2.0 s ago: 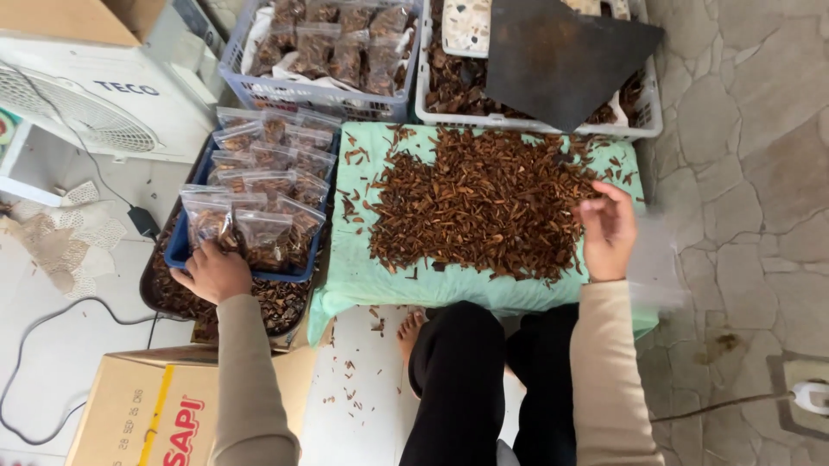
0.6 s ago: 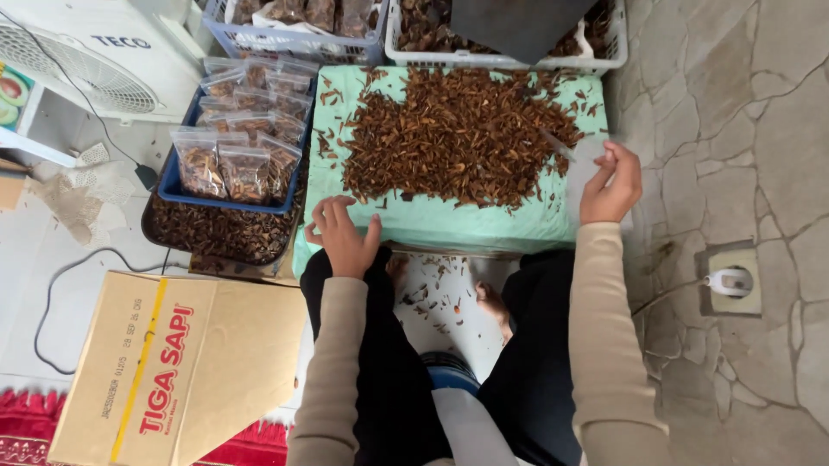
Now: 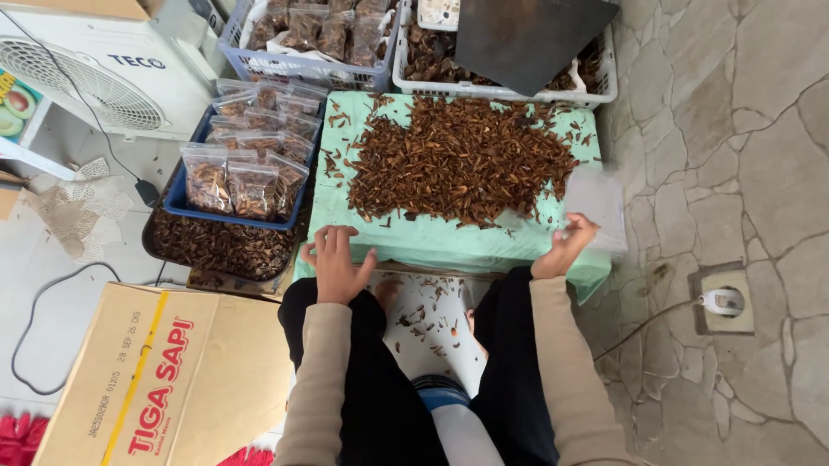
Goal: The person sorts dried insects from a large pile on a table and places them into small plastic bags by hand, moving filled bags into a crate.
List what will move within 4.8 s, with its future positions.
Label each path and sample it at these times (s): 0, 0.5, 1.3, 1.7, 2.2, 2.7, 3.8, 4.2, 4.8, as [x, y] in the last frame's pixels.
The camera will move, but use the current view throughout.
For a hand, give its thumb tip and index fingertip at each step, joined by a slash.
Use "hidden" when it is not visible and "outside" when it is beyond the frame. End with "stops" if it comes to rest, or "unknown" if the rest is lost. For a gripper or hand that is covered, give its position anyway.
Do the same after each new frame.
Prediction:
small clear zip bag: [541, 228] [484, 203] [462, 212] [462, 211] [461, 213] [458, 215] [453, 231] [453, 243] [421, 224]
left hand: [373, 250]/[355, 236] [422, 261]/[417, 245] [455, 237]/[449, 234] [455, 243]/[448, 229] [451, 235]/[458, 239] [443, 238]/[439, 245] [454, 259]/[452, 201] [447, 257]/[453, 223] [423, 225]/[413, 210]
right hand: [558, 227]/[569, 215] [504, 220]/[513, 211] [458, 223]/[461, 220] [447, 228]/[454, 233] [447, 231]/[454, 234] [455, 234]/[463, 242] [439, 243]/[450, 221] [455, 246]/[451, 252] [457, 223]/[453, 216]

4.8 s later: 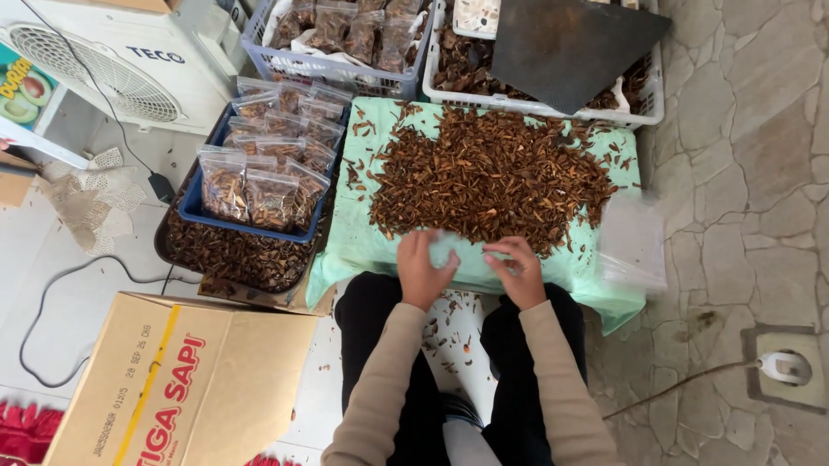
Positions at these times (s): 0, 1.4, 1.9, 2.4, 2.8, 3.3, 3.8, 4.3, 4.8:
small clear zip bag: [448, 251] [423, 146] [413, 146] [415, 154] stops
left hand: [451, 253]/[441, 237] [428, 144]/[415, 124] [422, 148]/[408, 126] [420, 154]/[411, 137] stops
right hand: [487, 253]/[483, 246] [511, 141]/[508, 128] [464, 165]/[456, 158] [501, 145]/[503, 126] [483, 153]/[481, 144] [467, 149]/[463, 145] [479, 146]/[476, 148] [458, 157]/[454, 160] [454, 165]/[454, 167]

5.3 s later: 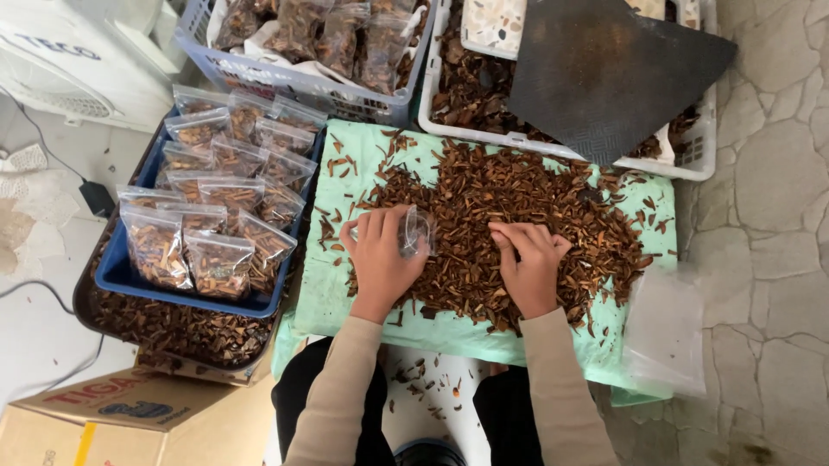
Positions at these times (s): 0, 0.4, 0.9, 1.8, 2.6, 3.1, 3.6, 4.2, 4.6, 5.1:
small clear zip bag: [414, 232] [422, 234] [441, 265] [508, 289] [488, 258] [455, 263] [476, 252] [492, 279] [491, 268] [492, 270]
left hand: [418, 236]/[406, 214] [424, 236]/[412, 219] [448, 266]/[432, 242] [537, 296]/[524, 261] [508, 270]/[483, 239] [473, 263]/[466, 229] [491, 268]/[475, 236] [516, 301]/[498, 256] [510, 291]/[493, 247] [508, 288]/[498, 254]
right hand: [499, 230]/[491, 227] [527, 231]/[519, 227] [549, 252]/[546, 236] [543, 280]/[537, 252] [467, 154]/[459, 154] [428, 164]/[430, 154] [453, 179]/[447, 178] [548, 263]/[537, 253] [542, 262]/[533, 234] [518, 271]/[516, 240]

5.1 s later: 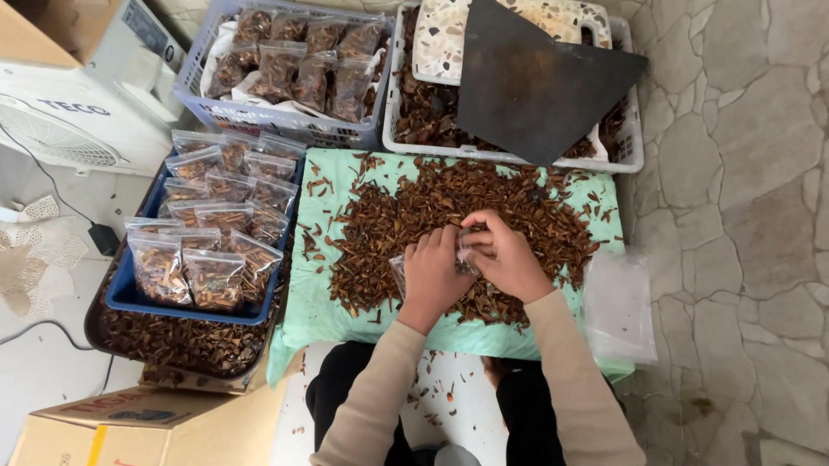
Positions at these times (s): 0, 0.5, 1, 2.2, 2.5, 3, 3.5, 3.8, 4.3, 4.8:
small clear zip bag: [451, 256] [462, 248] [482, 238] [487, 240] [479, 244] [451, 244] [456, 245] [470, 247] [417, 218] [399, 224]
left hand: [466, 270]/[455, 242] [477, 263]/[461, 232] [493, 249]/[479, 216] [502, 253]/[485, 219] [496, 261]/[475, 224] [468, 259]/[447, 223] [472, 264]/[449, 226] [484, 259]/[467, 227] [453, 214]/[417, 197] [397, 210]/[391, 204]
right hand: [466, 250]/[461, 224] [477, 249]/[470, 235] [571, 210]/[568, 200] [527, 210]/[525, 195] [509, 215]/[503, 201] [480, 212]/[480, 188] [487, 218]/[478, 210] [485, 240]/[471, 240] [576, 199]/[570, 190] [479, 211]/[489, 200]

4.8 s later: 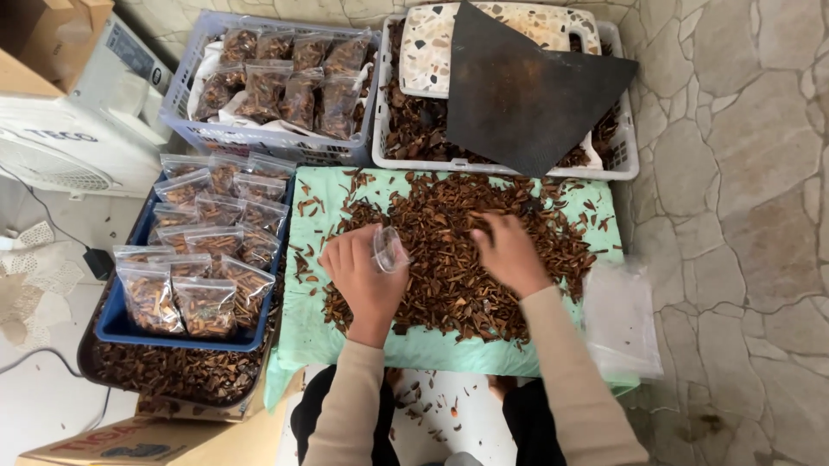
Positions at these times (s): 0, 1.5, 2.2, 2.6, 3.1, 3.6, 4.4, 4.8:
small clear zip bag: [387, 250] [445, 251] [408, 248] [405, 251] [411, 251] [420, 249] [434, 260] [450, 296]
small handful of brown dried insects: hidden hidden [505, 240] [491, 240] [500, 233] [470, 237] [491, 239] [466, 300]
left hand: [386, 236]/[379, 231] [449, 241]/[437, 231] [417, 252]/[397, 232] [415, 258]/[394, 235] [421, 259]/[400, 235] [429, 259]/[407, 234] [449, 275]/[423, 243] [461, 307]/[442, 277]
right hand: [470, 231]/[482, 218] [511, 231]/[515, 221] [499, 253]/[482, 236] [475, 242]/[477, 235] [497, 236]/[486, 226] [456, 244]/[459, 226] [472, 236]/[464, 228] [461, 299]/[439, 290]

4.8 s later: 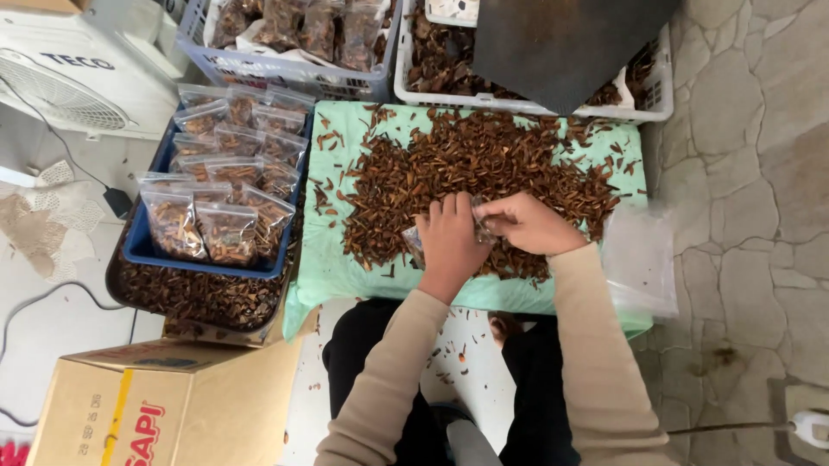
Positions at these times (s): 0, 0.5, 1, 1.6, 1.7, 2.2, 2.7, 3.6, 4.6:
small clear zip bag: [471, 225] [477, 234] [430, 192] [426, 191] [430, 192] [426, 192] [421, 194] [432, 191] [437, 191]
left hand: [482, 237]/[465, 206] [491, 245]/[475, 215] [467, 188]/[439, 166] [446, 204]/[424, 170] [448, 206]/[426, 170] [441, 206]/[423, 171] [437, 208]/[418, 174] [447, 205]/[430, 171] [457, 207]/[429, 169]
right hand: [485, 221]/[463, 213] [484, 235]/[468, 229] [581, 171]/[582, 159] [545, 178]/[553, 170] [533, 176]/[539, 164] [518, 172]/[504, 155] [606, 216]/[606, 219] [587, 226]/[585, 195] [538, 182]/[529, 164]

